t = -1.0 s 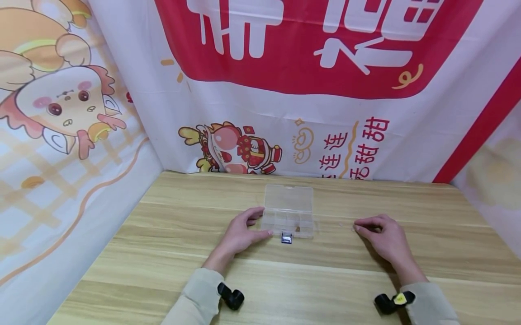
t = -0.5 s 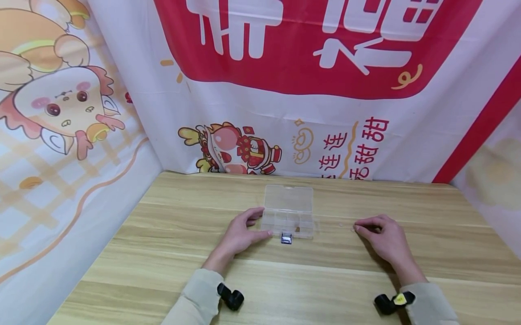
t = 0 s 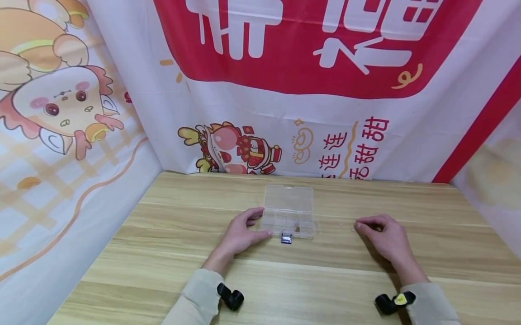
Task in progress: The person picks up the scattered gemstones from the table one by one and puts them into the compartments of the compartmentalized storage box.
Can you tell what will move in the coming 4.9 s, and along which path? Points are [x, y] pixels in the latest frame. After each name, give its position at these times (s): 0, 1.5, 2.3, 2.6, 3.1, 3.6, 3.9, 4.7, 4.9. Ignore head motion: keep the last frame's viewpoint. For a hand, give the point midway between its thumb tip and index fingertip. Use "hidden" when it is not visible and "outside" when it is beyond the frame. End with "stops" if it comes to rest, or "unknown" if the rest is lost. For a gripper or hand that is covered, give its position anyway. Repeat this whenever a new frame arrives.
tiny clear gemstone: [356, 224] [325, 214] [296, 212] [290, 212] [286, 212] [282, 214] [281, 216] stops
right hand: [353, 221] [322, 210] [294, 210] [288, 210] [284, 211] [279, 212] [278, 215] stops

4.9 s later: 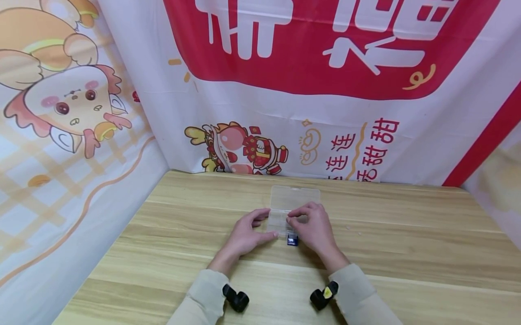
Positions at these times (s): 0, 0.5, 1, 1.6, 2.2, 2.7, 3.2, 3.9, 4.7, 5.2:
right hand: [283, 217] [284, 218] [285, 217] [321, 208] [358, 211] [363, 218] [358, 225] [356, 230] stops

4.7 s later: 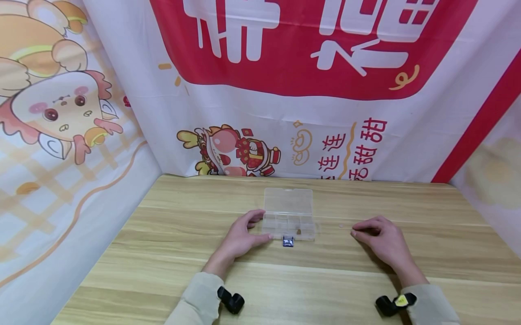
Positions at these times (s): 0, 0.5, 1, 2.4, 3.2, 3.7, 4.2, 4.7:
tiny clear gemstone: [352, 232] [351, 232] [351, 231] [353, 217] [340, 216] [326, 216] [310, 217] [293, 218]
right hand: [348, 229] [348, 230] [348, 229] [350, 215] [337, 214] [324, 214] [308, 215] [291, 217]

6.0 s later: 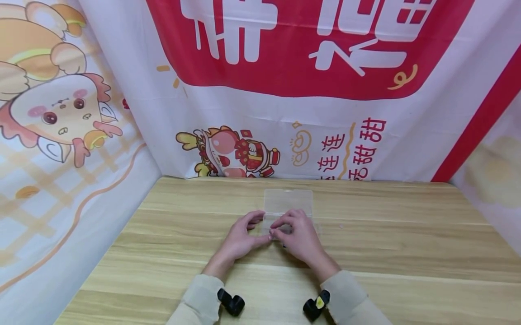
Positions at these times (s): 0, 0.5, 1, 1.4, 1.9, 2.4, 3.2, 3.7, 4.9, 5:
tiny pale gemstone: [341, 228] [341, 228] [341, 228] [341, 228] [341, 228] [341, 227] [341, 228] [339, 225] [308, 213] [306, 213]
right hand: [267, 230] [296, 219] [328, 216] [342, 219] [339, 223] [337, 224] [338, 226] [336, 222] [306, 210] [305, 210]

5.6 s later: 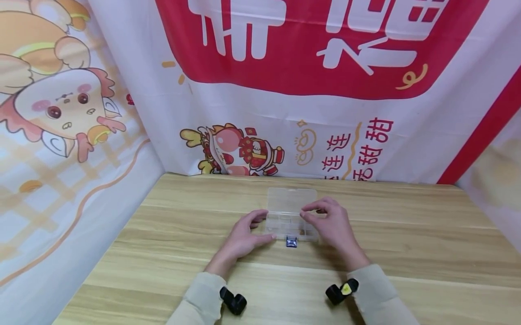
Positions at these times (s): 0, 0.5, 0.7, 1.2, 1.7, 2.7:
tiny pale gemstone: [300, 213] [292, 214] [288, 215] [279, 215] [273, 217] [273, 220]
right hand: [299, 211] [290, 212] [286, 213] [276, 213] [270, 215] [269, 218]

